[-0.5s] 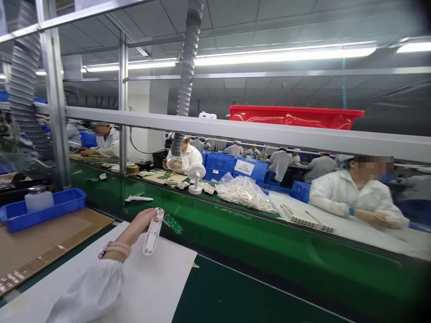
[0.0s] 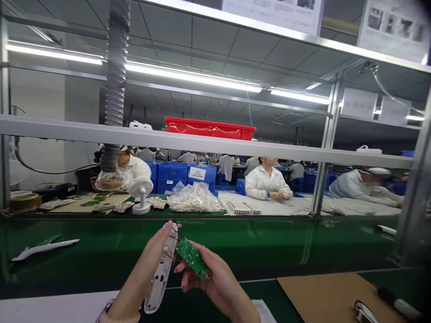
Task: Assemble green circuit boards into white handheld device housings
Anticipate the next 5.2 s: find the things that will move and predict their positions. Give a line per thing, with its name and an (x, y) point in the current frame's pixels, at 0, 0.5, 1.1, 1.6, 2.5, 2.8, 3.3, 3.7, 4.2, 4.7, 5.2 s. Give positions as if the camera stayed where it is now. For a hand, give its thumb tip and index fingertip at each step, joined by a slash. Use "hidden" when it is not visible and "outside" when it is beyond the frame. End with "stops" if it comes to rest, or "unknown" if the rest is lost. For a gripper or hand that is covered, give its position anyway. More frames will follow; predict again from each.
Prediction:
white device housing with wired green circuit board: (162, 267) (175, 262) (178, 269) (173, 261) (172, 256) (172, 257) (172, 260) (172, 257) (178, 249) (184, 254) (187, 270)
left hand: (176, 221)/(182, 228) (183, 230)/(178, 219) (188, 246)/(174, 219) (177, 223)/(173, 213) (193, 253)/(173, 214) (186, 236)/(174, 212) (181, 226)/(179, 217) (175, 226)/(178, 219) (190, 237)/(178, 220) (190, 236)/(185, 220) (191, 233)/(191, 224)
right hand: (202, 241)/(183, 240) (206, 246)/(192, 236) (201, 258)/(195, 235) (183, 281)/(188, 246) (202, 265)/(194, 243) (195, 270)/(194, 240) (180, 279)/(186, 245) (185, 271)/(186, 241) (192, 265)/(194, 237) (194, 263)/(196, 237) (190, 262)/(192, 237)

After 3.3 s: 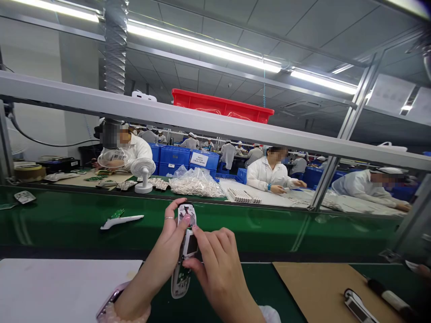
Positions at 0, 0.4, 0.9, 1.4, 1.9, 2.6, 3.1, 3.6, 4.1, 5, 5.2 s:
white device housing with wired green circuit board: (184, 251) (184, 249) (193, 241) (201, 249) (201, 264) (196, 251) (203, 248) (326, 290) (351, 311) stops
white device housing with wired green circuit board: (121, 221) (121, 221) (121, 221) (121, 221) (121, 221) (121, 221) (121, 221) (188, 224) (207, 230) (192, 258) (196, 264)
left hand: (187, 210)/(184, 200) (180, 209)/(182, 202) (197, 222)/(183, 203) (197, 220)/(191, 204) (197, 217)/(196, 208) (193, 217)/(188, 205) (201, 219)/(193, 206) (181, 226)/(177, 220) (196, 218)/(190, 208) (193, 216)/(196, 212) (194, 216)/(209, 228)
right hand: (184, 262)/(191, 229) (190, 255)/(192, 225) (198, 250)/(201, 222) (199, 248)/(204, 223) (195, 246)/(198, 222) (184, 252)/(181, 253) (199, 236)/(193, 235) (317, 284)/(320, 290) (279, 252)/(275, 247) (207, 240)/(202, 232) (209, 240)/(203, 230)

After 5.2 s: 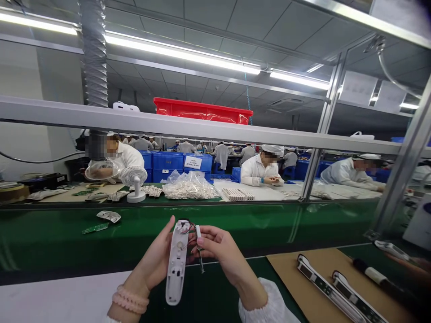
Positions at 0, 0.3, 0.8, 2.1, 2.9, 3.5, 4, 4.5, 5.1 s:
white device housing with wired green circuit board: (177, 261) (178, 246) (174, 257) (174, 257) (168, 264) (169, 265) (170, 263) (171, 270) (166, 260)
left hand: (182, 219)/(198, 228) (179, 217)/(191, 226) (183, 219)/(187, 222) (185, 222)/(181, 213) (179, 218)/(179, 210) (178, 218)/(177, 210) (183, 217)/(181, 209) (185, 222)/(187, 230) (181, 222)/(178, 212)
right hand: (195, 239)/(192, 231) (196, 238)/(195, 230) (180, 253)/(183, 239) (181, 262)/(189, 222) (199, 236)/(202, 229) (192, 241)/(193, 225) (184, 256)/(189, 224) (179, 276)/(177, 243) (181, 263)/(181, 237)

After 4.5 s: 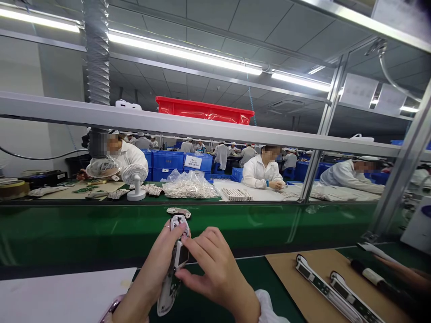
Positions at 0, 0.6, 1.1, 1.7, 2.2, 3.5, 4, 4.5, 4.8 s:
white device housing with wired green circuit board: (172, 265) (169, 255) (174, 250) (174, 242) (173, 245) hidden (163, 236) (166, 248) (167, 259)
white device housing with wired green circuit board: (178, 212) (178, 212) (178, 212) (178, 212) (178, 212) (178, 212) (224, 205) (202, 218) (178, 296)
left hand: (185, 220)/(187, 228) (182, 219)/(179, 210) (190, 236)/(179, 211) (177, 232)/(158, 205) (182, 238)/(165, 217) unknown
right hand: (179, 272)/(178, 240) (181, 260)/(181, 234) (180, 277)/(184, 240) (203, 281)/(196, 236) (195, 270)/(194, 231) (232, 205)/(233, 200) (231, 210)/(233, 207) (215, 232)/(214, 227) (196, 305)/(192, 276)

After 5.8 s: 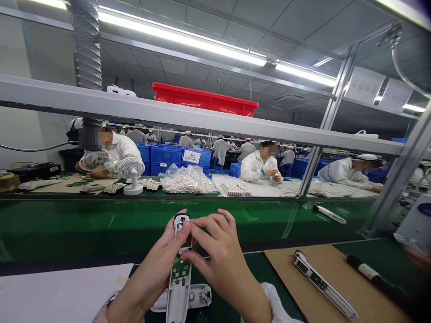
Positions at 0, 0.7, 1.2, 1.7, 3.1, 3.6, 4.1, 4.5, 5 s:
white device housing with wired green circuit board: (180, 269) (173, 250) (177, 252) (339, 269) (366, 301) stops
white device housing with wired green circuit board: (182, 298) (182, 298) (182, 298) (183, 302) (170, 243) (166, 256) (161, 265) (154, 267) (171, 277)
left hand: (189, 216)/(188, 209) (175, 221)/(171, 203) (180, 214)/(177, 211) (195, 292)/(198, 275) (178, 215)/(184, 217) (182, 215)/(184, 225) (177, 224)/(166, 203) (176, 220)/(170, 205) (172, 217)/(168, 201)
right hand: (182, 252)/(183, 229) (170, 261)/(168, 264) (173, 252)/(173, 256) (339, 273)/(340, 276) (199, 230)/(199, 209) (172, 272)/(174, 240) (169, 281)/(173, 244) (168, 278)/(171, 242) (209, 254)/(195, 225)

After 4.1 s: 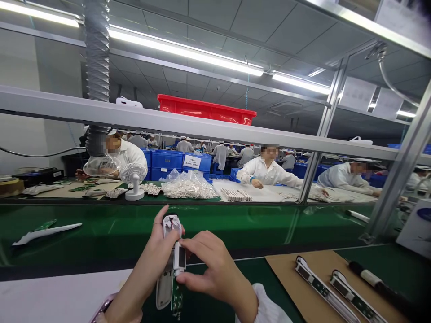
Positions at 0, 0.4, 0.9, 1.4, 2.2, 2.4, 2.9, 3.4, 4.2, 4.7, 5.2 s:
white device housing with wired green circuit board: (168, 262) (162, 264) (179, 269) (170, 260) (171, 265) (168, 266) (172, 267) (182, 261) (179, 252) stops
white device housing with wired green circuit board: (46, 232) (46, 232) (46, 232) (46, 232) (46, 232) (46, 232) (46, 232) (46, 232) (46, 232) (46, 232) (138, 229)
left hand: (181, 227)/(170, 206) (180, 222)/(174, 208) (177, 220)/(172, 205) (181, 219)/(173, 204) (183, 223)/(176, 210) (179, 226)/(170, 205) (178, 226)/(181, 221) (181, 229)/(174, 208) (190, 246)/(168, 213) (194, 255)/(162, 217) unknown
right hand: (175, 279)/(178, 245) (173, 277)/(176, 244) (212, 253)/(198, 227) (188, 273)/(193, 232) (169, 288)/(178, 246) (169, 291)/(178, 250) (174, 270)/(179, 243) (179, 273)/(191, 239) (193, 274)/(190, 254) (196, 278)/(193, 255) (189, 277)/(192, 243)

